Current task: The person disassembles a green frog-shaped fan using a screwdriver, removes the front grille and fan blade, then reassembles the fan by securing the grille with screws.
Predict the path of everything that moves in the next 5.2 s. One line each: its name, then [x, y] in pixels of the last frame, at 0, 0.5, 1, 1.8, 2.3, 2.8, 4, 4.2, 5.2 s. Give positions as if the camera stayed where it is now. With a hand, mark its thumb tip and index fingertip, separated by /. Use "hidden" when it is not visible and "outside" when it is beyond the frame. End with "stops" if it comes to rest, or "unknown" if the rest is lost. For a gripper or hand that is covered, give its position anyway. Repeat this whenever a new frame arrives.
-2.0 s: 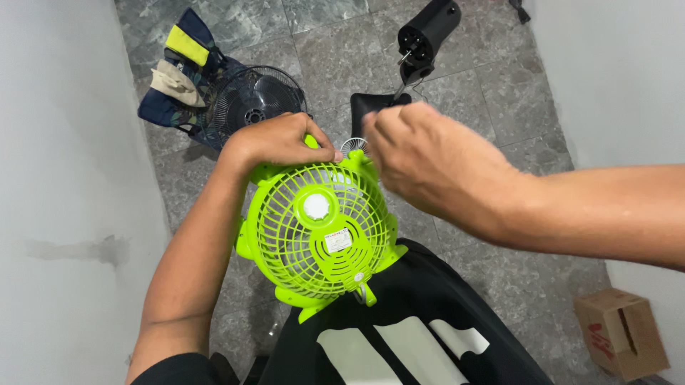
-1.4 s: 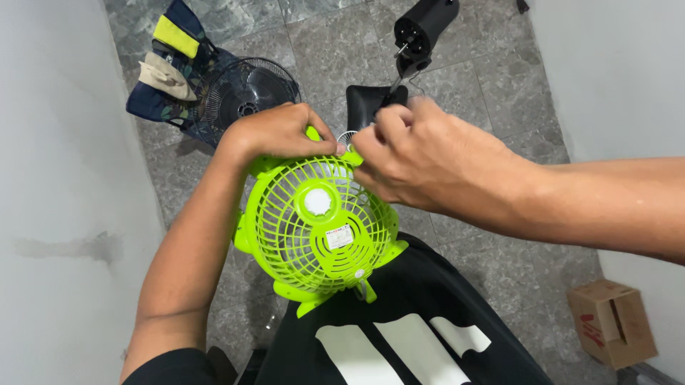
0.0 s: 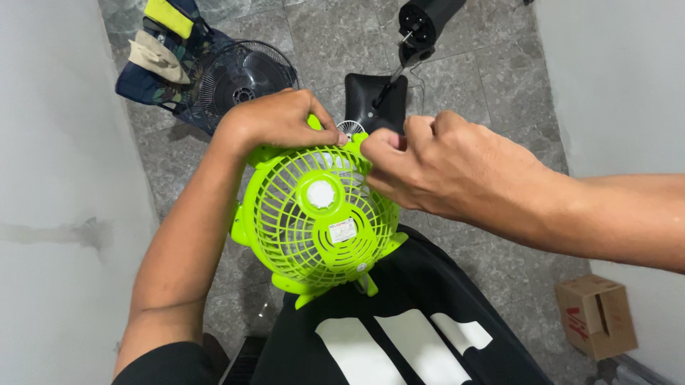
green frog-shaped fan: [318, 216] [318, 216] [320, 213] [322, 213] [317, 218] [320, 215] [332, 200] [331, 198] [298, 185]
red-handled screwdriver: hidden [390, 141] [449, 133] [423, 160] [391, 152] [470, 124] [411, 153] [410, 155] [366, 305]
left hand: [342, 145]/[332, 138] [342, 144]/[332, 139] [341, 143]/[336, 136] [344, 143]/[340, 137] [343, 146]/[335, 137] [340, 145]/[338, 138] [259, 216]/[272, 189] [255, 214]/[280, 193] [224, 221]/[241, 186]
right hand: [410, 157]/[394, 147] [461, 136]/[417, 117] [482, 152]/[481, 123] [462, 177]/[439, 151] [454, 179]/[411, 139] [484, 135]/[469, 149] [393, 174]/[382, 162] [389, 169]/[380, 162] [383, 323]/[370, 296]

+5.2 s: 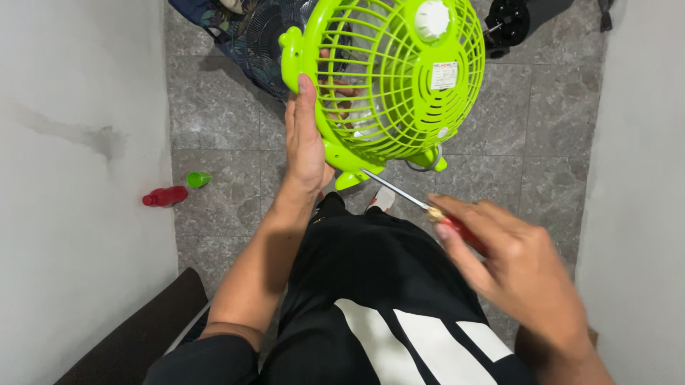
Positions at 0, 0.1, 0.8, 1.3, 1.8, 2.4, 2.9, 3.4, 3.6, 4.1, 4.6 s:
green frog-shaped fan: [387, 73] [385, 73] [382, 77] [389, 84] [398, 120] [399, 119] [396, 128] [399, 134] [400, 136] [399, 139] [396, 145]
red-handled screwdriver: [429, 210] [409, 202] [389, 190] [530, 144] [550, 125] [540, 113] [532, 116] [527, 118] [526, 120] [532, 124] [540, 130]
left hand: [300, 83]/[325, 58] [301, 84]/[324, 58] [327, 99]/[332, 76] [305, 92]/[331, 79] [303, 94]/[348, 85] [304, 94]/[347, 85] [305, 106]/[341, 95] [306, 115]/[344, 110] stops
right hand: [443, 231]/[437, 201] [423, 222]/[419, 193] [399, 210]/[396, 181] [529, 166]/[529, 145] [555, 116]/[533, 110] [519, 98]/[507, 90] [509, 104]/[497, 99] [503, 109]/[493, 104] [502, 111]/[492, 106] [505, 117]/[495, 115] [509, 129]/[502, 127]

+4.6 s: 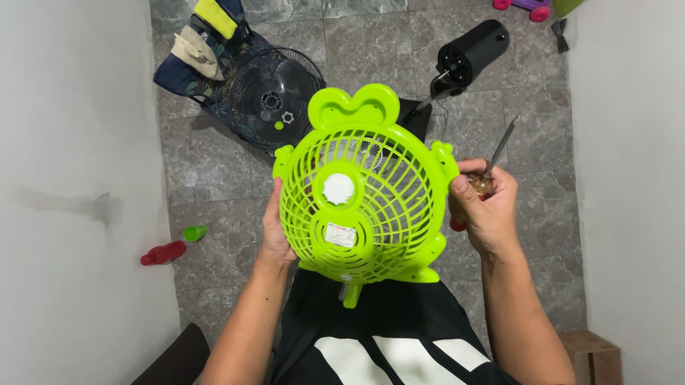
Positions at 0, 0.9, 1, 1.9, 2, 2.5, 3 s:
green frog-shaped fan: [362, 200] [359, 197] [359, 196] [400, 206] [410, 211] [394, 243] [359, 247]
red-handled screwdriver: [486, 175] [477, 173] [475, 174] [510, 215] [516, 231] [433, 315] [373, 322]
left hand: [276, 181]/[310, 167] [273, 191]/[308, 174] [274, 185]/[312, 173] [334, 171]/[366, 173] [348, 169]/[378, 174] [370, 181]/[392, 198] [359, 183]/[381, 205]
right hand: [457, 178]/[454, 173] [453, 168]/[445, 169] [451, 168]/[443, 170] [490, 202]/[482, 200] [497, 216]/[489, 214] [438, 312]/[433, 293] [373, 325]/[383, 324]

